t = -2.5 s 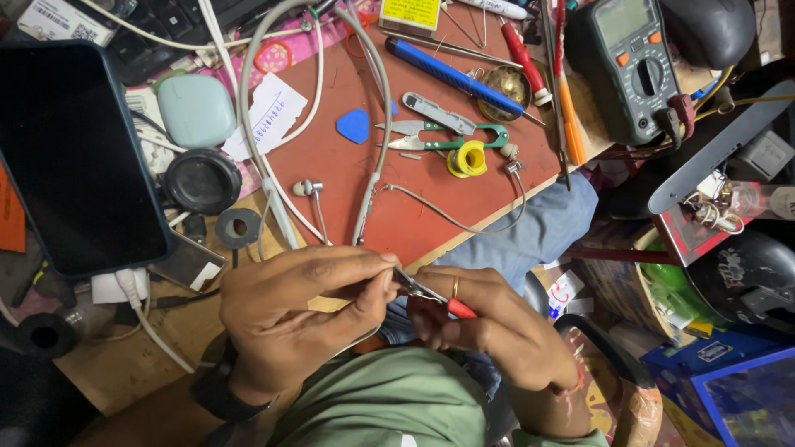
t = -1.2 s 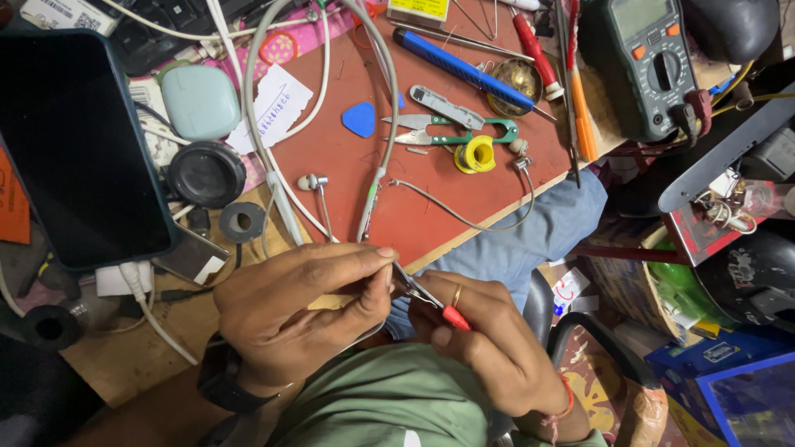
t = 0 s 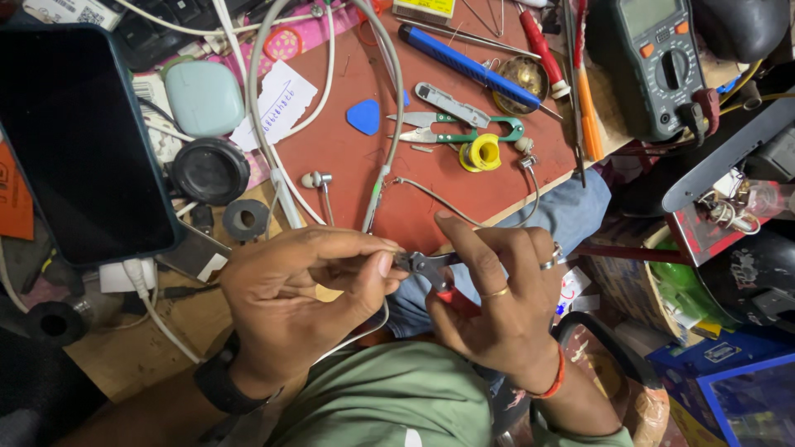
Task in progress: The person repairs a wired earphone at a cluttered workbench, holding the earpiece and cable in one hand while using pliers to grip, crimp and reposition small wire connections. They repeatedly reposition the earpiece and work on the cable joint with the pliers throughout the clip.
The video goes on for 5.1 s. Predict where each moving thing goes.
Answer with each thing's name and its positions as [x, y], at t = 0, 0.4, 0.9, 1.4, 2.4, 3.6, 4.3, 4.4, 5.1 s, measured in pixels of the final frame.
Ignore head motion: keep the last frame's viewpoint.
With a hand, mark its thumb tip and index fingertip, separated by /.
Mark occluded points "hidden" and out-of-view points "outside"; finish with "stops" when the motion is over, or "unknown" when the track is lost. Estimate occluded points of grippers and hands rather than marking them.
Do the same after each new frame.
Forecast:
red-handled cutting pliers: [441, 276] [438, 352] [367, 306] [371, 352] [368, 312] [393, 306] [396, 298] [394, 296] [406, 292]
thin white cable with bare wire ends: [370, 330] [368, 418] [275, 363] [288, 405] [273, 365] [283, 364] [242, 247] [243, 245] [304, 345]
left hand: [386, 261]/[387, 239] [371, 344]/[375, 322] [286, 306]/[290, 285] [304, 343]/[308, 324] [301, 317]/[319, 305] [317, 317]/[335, 299] [324, 309]/[339, 295] [325, 305]/[339, 290] [334, 292]/[349, 281]
right hand: [443, 283]/[454, 218] [443, 346]/[438, 297] [396, 313]/[368, 256] [394, 349]/[370, 303] [402, 276]/[372, 266] [410, 283]/[389, 255] [411, 277]/[392, 239] [405, 272]/[385, 234] [438, 281]/[415, 242]

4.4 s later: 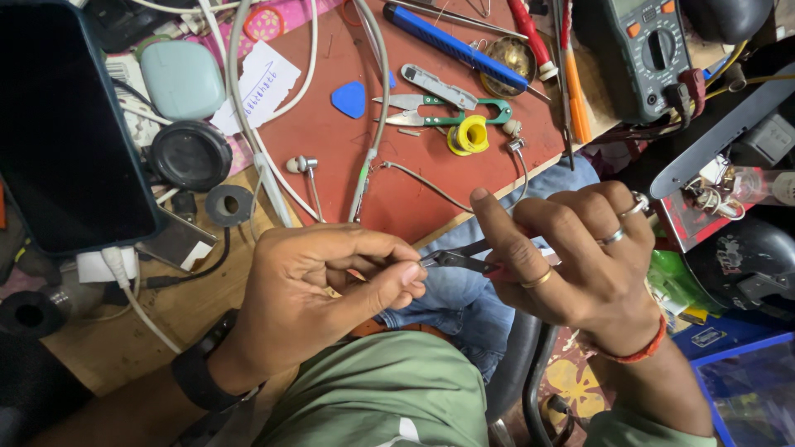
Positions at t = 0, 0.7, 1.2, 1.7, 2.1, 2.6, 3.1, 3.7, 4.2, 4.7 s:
red-handled cutting pliers: [478, 261] [484, 259] [486, 259] [475, 263] [474, 260] [470, 258] [468, 270] [548, 250] [548, 166] [513, 286]
detached silver earbud with short grey cable: [514, 140] [514, 140] [514, 140] [514, 140] [514, 140] [514, 140] [514, 140] [514, 140] [522, 126] [446, 262]
thin white cable with bare wire ends: [311, 212] [383, 316] [386, 315] [388, 320] [320, 195] [323, 191] [323, 192] [387, 311] [364, 322] [362, 302]
left hand: [401, 274]/[413, 259] [413, 259]/[424, 249] [417, 254]/[428, 242] [416, 256]/[415, 232] [420, 249]/[418, 223] [418, 245]/[415, 219] [415, 252]/[410, 226] [392, 250]/[389, 225] [370, 265]/[368, 237] [407, 296]/[411, 278]
right hand: [486, 237]/[470, 193] [514, 247]/[499, 202] [512, 256]/[496, 205] [495, 262]/[487, 209] [485, 265]/[486, 203] [479, 262]/[482, 205] [473, 280]/[463, 227] [526, 231]/[531, 185] [517, 153]/[545, 145] [452, 255]/[485, 245]

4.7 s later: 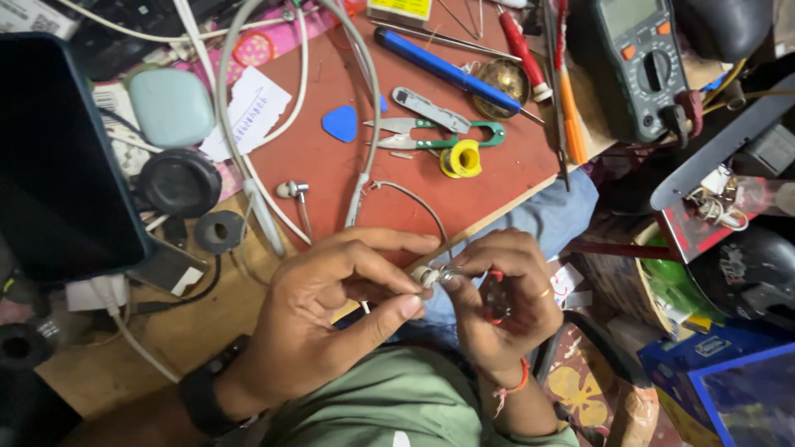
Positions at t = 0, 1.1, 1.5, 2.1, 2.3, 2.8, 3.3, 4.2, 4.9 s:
red-handled cutting pliers: [494, 296] [485, 307] [490, 269] [499, 267] [507, 265] [489, 302] [497, 299] [515, 282] [513, 263]
detached silver earbud with short grey cable: [435, 276] [415, 271] [424, 277] [426, 274] [419, 266] [406, 264] [412, 262] [420, 263] [424, 270]
thin white cable with bare wire ends: [365, 307] [370, 343] [370, 342] [371, 340] [372, 339] [370, 342] stops
left hand: [403, 303]/[407, 288] [388, 283]/[386, 267] [398, 288]/[398, 271] [395, 287]/[398, 272] [389, 282]/[389, 265] [375, 278]/[373, 259] [380, 280]/[376, 261] [390, 284]/[387, 266] [388, 285]/[389, 271]
right hand: [443, 267]/[471, 260] [436, 285]/[450, 265] [430, 269]/[446, 232] [433, 266]/[457, 236] [440, 266]/[464, 240] [409, 299]/[441, 281] [411, 288]/[447, 278] [427, 270]/[467, 254] [441, 265]/[464, 249]

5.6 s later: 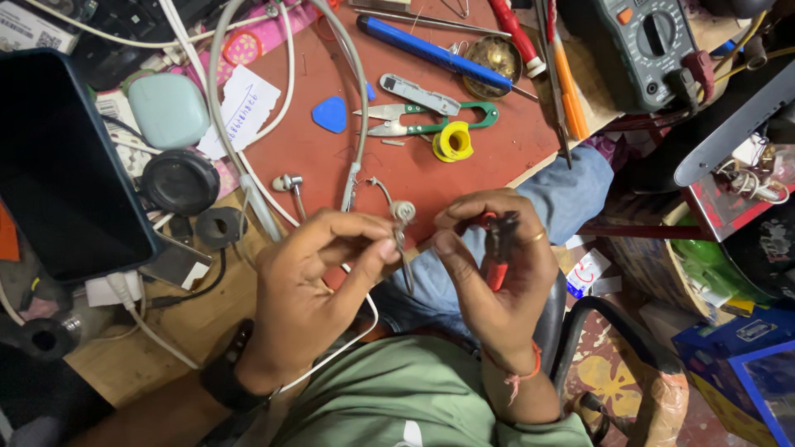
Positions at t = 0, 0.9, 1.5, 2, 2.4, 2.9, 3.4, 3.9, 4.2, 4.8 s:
red-handled cutting pliers: [499, 246] [441, 281] [431, 284] [430, 289] [428, 296] [433, 300] [481, 306] [494, 352] [483, 344] [477, 319]
detached silver earbud with short grey cable: [401, 223] [358, 211] stops
thin white cable with bare wire ends: [371, 327] [374, 329] [368, 332] [347, 277] [349, 277] [358, 285] [359, 334] [369, 309] [380, 314] [362, 330]
left hand: [386, 248]/[386, 231] [374, 254]/[371, 236] [379, 269]/[376, 249] [378, 279]/[383, 259] [377, 284]/[379, 261] [377, 289]/[379, 268] [410, 321]/[407, 300] [426, 327]/[437, 315] [428, 328]/[437, 314] [415, 309]/[419, 294]
right hand: [438, 237]/[461, 211] [443, 285]/[443, 236] [440, 285]/[432, 237] [440, 290]/[435, 245] [436, 297]/[426, 252] [439, 301]/[428, 257] [426, 309]/[435, 290] [451, 335]/[454, 316] [439, 317]/[456, 313] [444, 293]/[459, 273]

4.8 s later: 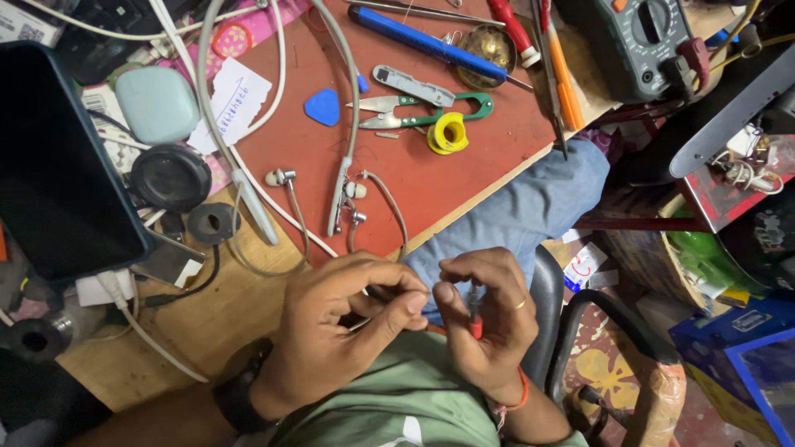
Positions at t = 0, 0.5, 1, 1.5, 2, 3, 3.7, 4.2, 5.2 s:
red-handled cutting pliers: [475, 310] [461, 310] [456, 311] [453, 306] [459, 316] [452, 317] [470, 321] stops
left hand: [413, 302]/[416, 286] [415, 300]/[416, 286] [412, 300]/[413, 284] [412, 293]/[410, 279] [415, 303]/[418, 287] [414, 304]/[409, 287] [416, 323]/[416, 306] [418, 324]/[418, 304] [418, 318]/[417, 300]
right hand: [441, 285]/[456, 265] [457, 290]/[461, 256] [455, 304]/[457, 258] [453, 303]/[455, 260] [459, 316]/[456, 268] [436, 312]/[451, 270] [456, 294]/[463, 270] [461, 290]/[465, 271] [484, 327]/[470, 279]

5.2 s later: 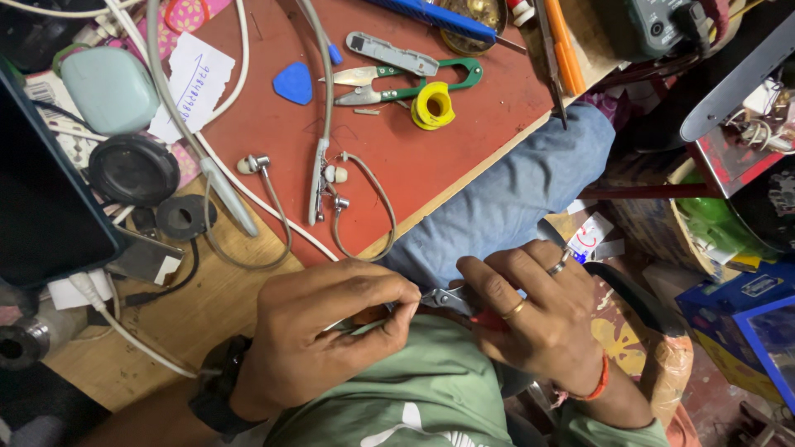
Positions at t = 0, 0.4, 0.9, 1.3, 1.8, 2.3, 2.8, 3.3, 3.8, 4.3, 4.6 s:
red-handled cutting pliers: [467, 305] [472, 319] stops
thin white cable with bare wire ends: [335, 324] [335, 262] [334, 260] [334, 260] [335, 326] stops
left hand: [408, 305]/[405, 286] [409, 309]/[406, 290] [412, 311]/[405, 293] [412, 315]/[408, 295] [408, 316]/[407, 296] [410, 319]/[409, 298] [412, 318]/[410, 298] [409, 321]/[410, 303] [407, 318]/[403, 300] [405, 320]/[404, 304] [404, 324]/[406, 305]
right hand: [482, 309]/[464, 260] [481, 332]/[465, 280] [485, 320]/[469, 264] [485, 319]/[470, 268] [486, 312]/[468, 269] [489, 318]/[471, 273] [485, 312]/[471, 274] [477, 292]/[473, 268] [487, 331]/[469, 279] [488, 339]/[469, 285] [488, 329]/[472, 279]

